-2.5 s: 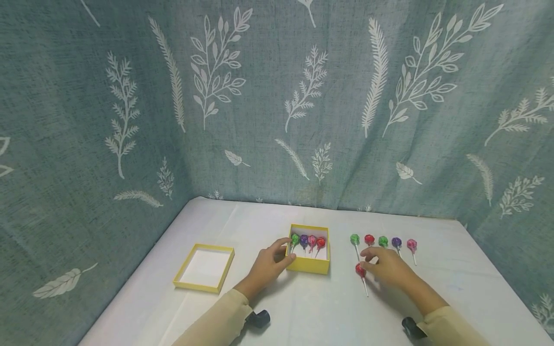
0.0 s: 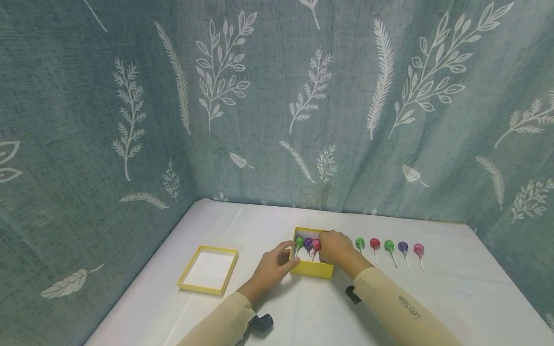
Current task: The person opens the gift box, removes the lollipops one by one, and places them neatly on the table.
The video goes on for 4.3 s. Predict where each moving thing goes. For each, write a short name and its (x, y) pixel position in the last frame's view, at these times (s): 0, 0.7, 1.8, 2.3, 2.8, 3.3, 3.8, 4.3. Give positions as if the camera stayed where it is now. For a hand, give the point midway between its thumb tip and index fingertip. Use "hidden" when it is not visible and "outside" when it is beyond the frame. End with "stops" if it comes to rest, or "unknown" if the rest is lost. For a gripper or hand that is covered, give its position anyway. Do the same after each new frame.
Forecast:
red lollipop: hidden (325, 242) (352, 252) (365, 258) (376, 263) (382, 269) (384, 273) (386, 275)
right hand: (315, 249) (314, 243) (339, 249) (351, 255) (363, 259) (368, 265) (371, 271) (372, 272)

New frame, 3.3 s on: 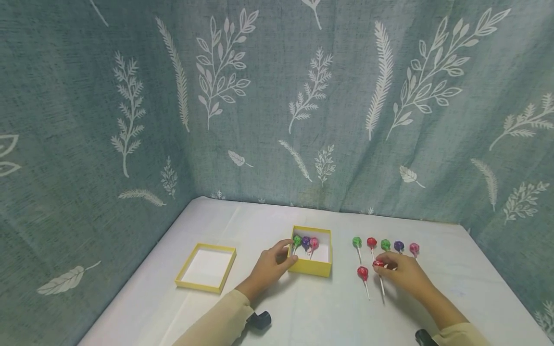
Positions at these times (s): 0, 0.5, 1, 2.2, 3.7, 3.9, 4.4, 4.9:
right hand: (365, 264) (368, 269) (369, 271) (367, 262) (308, 240) (306, 240) (304, 246) (305, 248)

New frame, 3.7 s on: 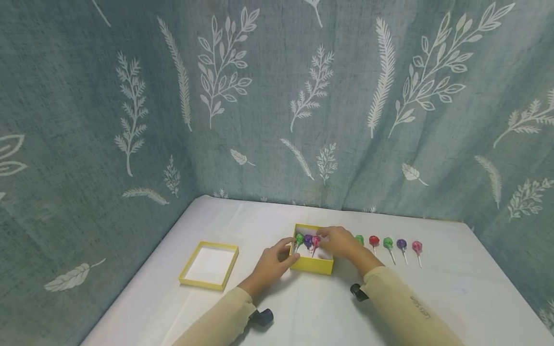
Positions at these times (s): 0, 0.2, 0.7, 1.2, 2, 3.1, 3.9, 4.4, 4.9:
pink lollipop: (316, 241) (316, 241) (316, 242) (317, 245) (319, 242) (343, 238) (378, 256) (394, 268) (400, 275)
right hand: (310, 238) (308, 238) (306, 244) (306, 246) (308, 241) (332, 234) (366, 252) (383, 264) (388, 271)

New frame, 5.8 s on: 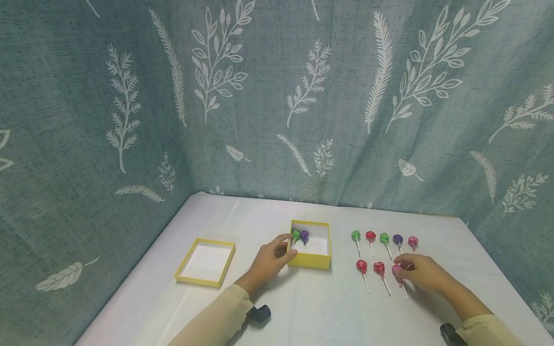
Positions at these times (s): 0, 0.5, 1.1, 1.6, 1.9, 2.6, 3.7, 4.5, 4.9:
purple lollipop: (305, 236) (305, 236) (305, 236) (305, 236) (305, 236) (305, 236) hidden (314, 231) (329, 231)
right hand: (386, 267) (378, 258) (342, 243) (322, 234) (309, 234) (299, 233) (297, 243) (304, 231) (317, 229)

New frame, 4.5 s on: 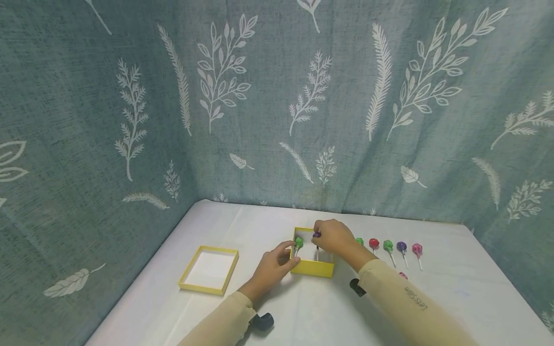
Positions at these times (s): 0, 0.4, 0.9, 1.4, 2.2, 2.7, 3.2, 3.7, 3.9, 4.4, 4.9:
purple lollipop: (317, 237) (331, 237) (353, 244) (374, 254) (403, 266) (415, 273) (419, 276) (420, 278) stops
right hand: (307, 237) (320, 235) (341, 242) (361, 250) (390, 262) (401, 269) (405, 273) (407, 275) (408, 275) (406, 270) (385, 260)

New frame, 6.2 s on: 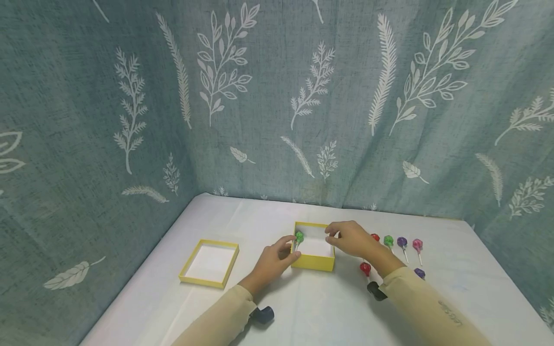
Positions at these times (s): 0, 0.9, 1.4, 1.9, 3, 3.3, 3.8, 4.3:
green lollipop: (299, 238) (299, 238) (299, 238) (299, 238) (315, 233) (325, 232) (340, 227) (364, 235)
right hand: (318, 236) (293, 236) (290, 236) (290, 238) (305, 231) (313, 229) (329, 223) (351, 233)

